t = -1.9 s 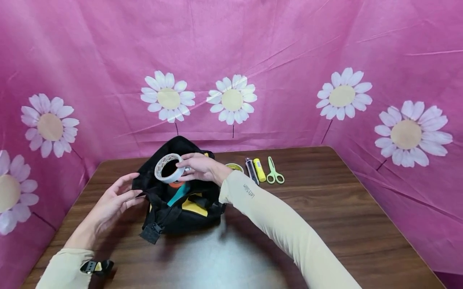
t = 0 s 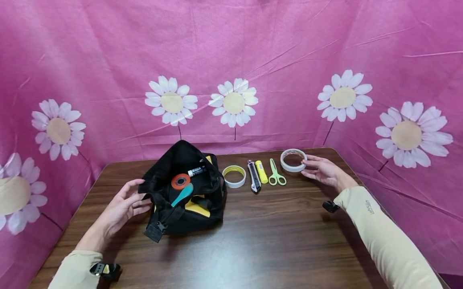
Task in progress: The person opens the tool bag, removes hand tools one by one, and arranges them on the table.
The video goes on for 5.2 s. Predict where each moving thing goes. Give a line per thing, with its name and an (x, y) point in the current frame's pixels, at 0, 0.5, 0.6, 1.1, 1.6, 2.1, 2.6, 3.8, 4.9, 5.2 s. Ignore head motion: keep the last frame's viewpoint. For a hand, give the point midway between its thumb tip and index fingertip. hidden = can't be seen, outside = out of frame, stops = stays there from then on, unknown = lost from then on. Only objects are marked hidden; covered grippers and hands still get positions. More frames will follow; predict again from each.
right hand: (309, 160) (308, 165) (307, 165) (306, 166) (308, 165) (309, 163) (288, 146) (178, 157) (189, 162) (190, 163)

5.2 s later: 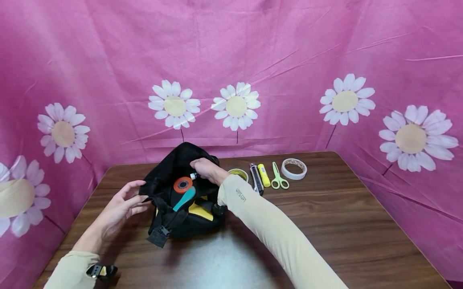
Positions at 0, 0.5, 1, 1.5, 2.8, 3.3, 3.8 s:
blue and white glue stick: (196, 175) (197, 175) (197, 177) (198, 179) (198, 186) (192, 185) (186, 181)
right hand: (193, 166) (196, 168) (194, 168) (194, 174) (198, 189) (191, 189) (182, 182)

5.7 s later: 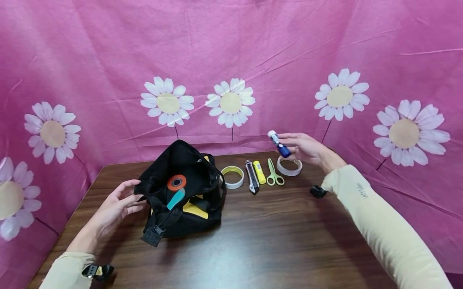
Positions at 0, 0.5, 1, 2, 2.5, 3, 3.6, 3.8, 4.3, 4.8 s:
blue and white glue stick: (279, 144) (306, 159) (307, 168) stops
left hand: (141, 190) (141, 190) (141, 190) (142, 191) (142, 192) (141, 191) (140, 187) (140, 182) (142, 177) (143, 178)
right hand: (285, 139) (311, 155) (313, 163) (313, 162) (314, 162) (320, 158) (275, 134) (245, 134) (176, 147) (171, 168)

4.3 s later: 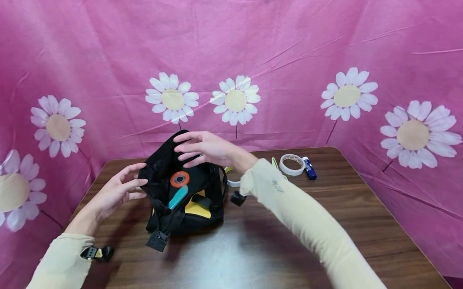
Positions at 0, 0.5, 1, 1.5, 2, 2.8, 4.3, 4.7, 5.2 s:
long teal tool: (177, 198) (177, 198) (177, 198) (176, 197) (176, 197) (176, 196) (175, 188) (182, 187) (191, 187)
left hand: (147, 174) (147, 175) (146, 176) (145, 179) (146, 183) stops
right hand: (181, 144) (175, 165) (180, 177) (184, 183) (182, 188) (182, 191) (177, 168) (185, 168) (205, 173)

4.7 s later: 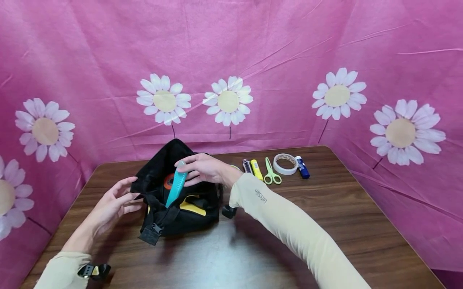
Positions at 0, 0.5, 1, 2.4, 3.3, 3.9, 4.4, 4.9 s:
long teal tool: (175, 189) (184, 189) (209, 191) (315, 157) (311, 164) stops
right hand: (178, 169) (199, 174) (226, 196) (324, 167) (322, 172) (321, 169) (323, 171) (312, 156)

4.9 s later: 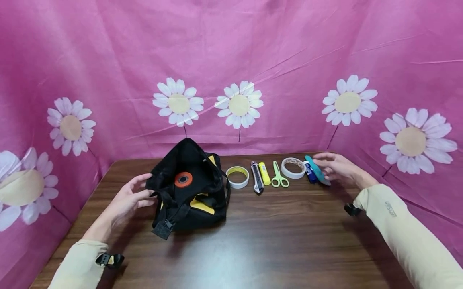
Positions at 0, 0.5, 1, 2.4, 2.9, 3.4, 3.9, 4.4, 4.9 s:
left hand: (154, 184) (153, 182) (152, 176) (146, 169) (146, 170) (147, 173) stops
right hand: (321, 160) (267, 138) (203, 138) (176, 165) (181, 172) (179, 177) (179, 182) (180, 182) (184, 184)

